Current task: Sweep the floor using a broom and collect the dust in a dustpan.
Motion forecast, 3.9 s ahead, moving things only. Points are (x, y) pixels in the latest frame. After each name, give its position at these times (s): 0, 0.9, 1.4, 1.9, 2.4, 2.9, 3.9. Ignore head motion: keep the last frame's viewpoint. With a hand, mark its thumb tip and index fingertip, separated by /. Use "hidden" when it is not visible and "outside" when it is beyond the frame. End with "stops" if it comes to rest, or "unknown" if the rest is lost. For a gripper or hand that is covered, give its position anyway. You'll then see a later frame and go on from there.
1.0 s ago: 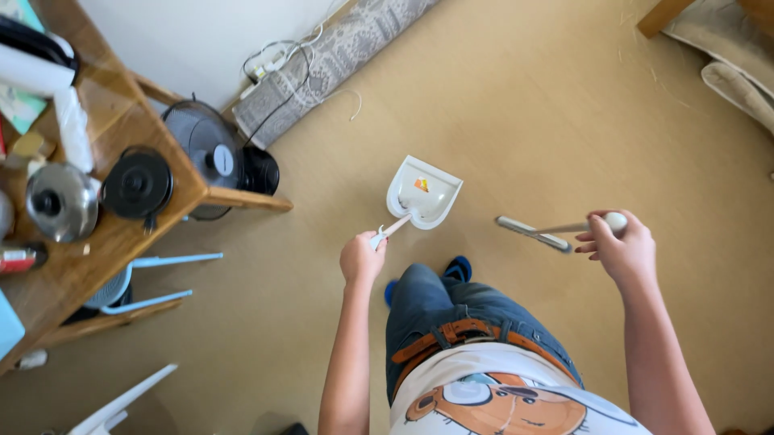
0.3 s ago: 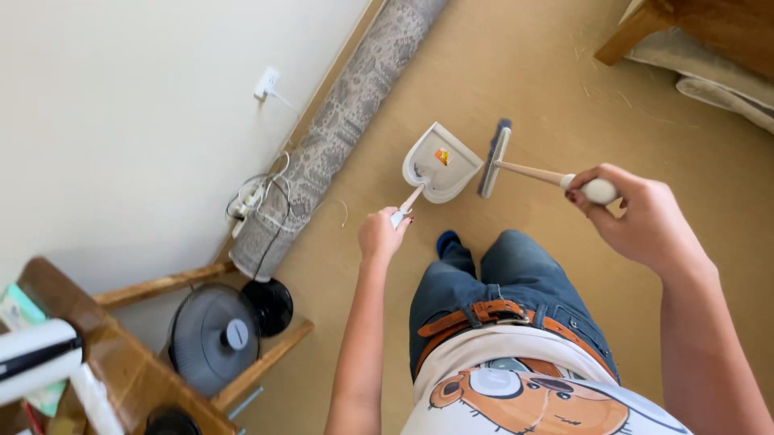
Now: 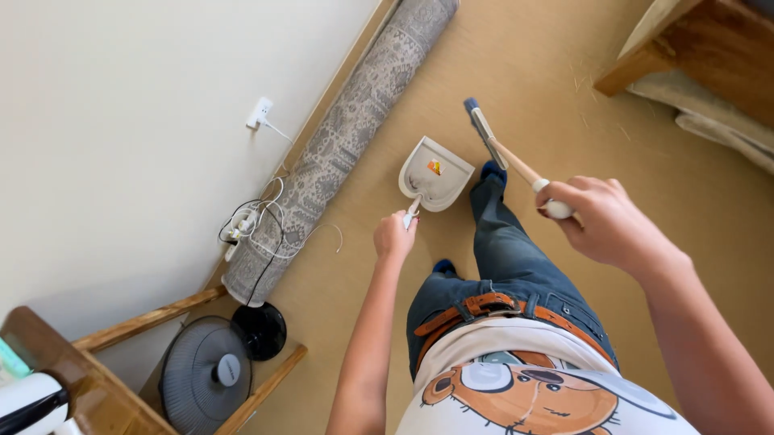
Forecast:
white long-handled dustpan: (433, 176) (427, 80) (425, 101) (418, 75) (412, 76) (413, 89) (417, 91)
broom with pink handle and gray bristles: (512, 160) (438, 31) (426, 35) (419, 24) (415, 27) (417, 44) (427, 72)
left hand: (417, 218)/(408, 218) (435, 105)/(443, 118) (430, 142)/(437, 142) (431, 90)/(445, 121) (429, 94)/(432, 115) (430, 125)/(432, 140) (432, 142)/(438, 156)
right hand: (555, 217)/(544, 201) (455, 73)/(444, 59) (422, 83)/(420, 68) (421, 88)/(411, 69) (419, 93)/(410, 73) (423, 114)/(412, 98) (429, 135)/(415, 121)

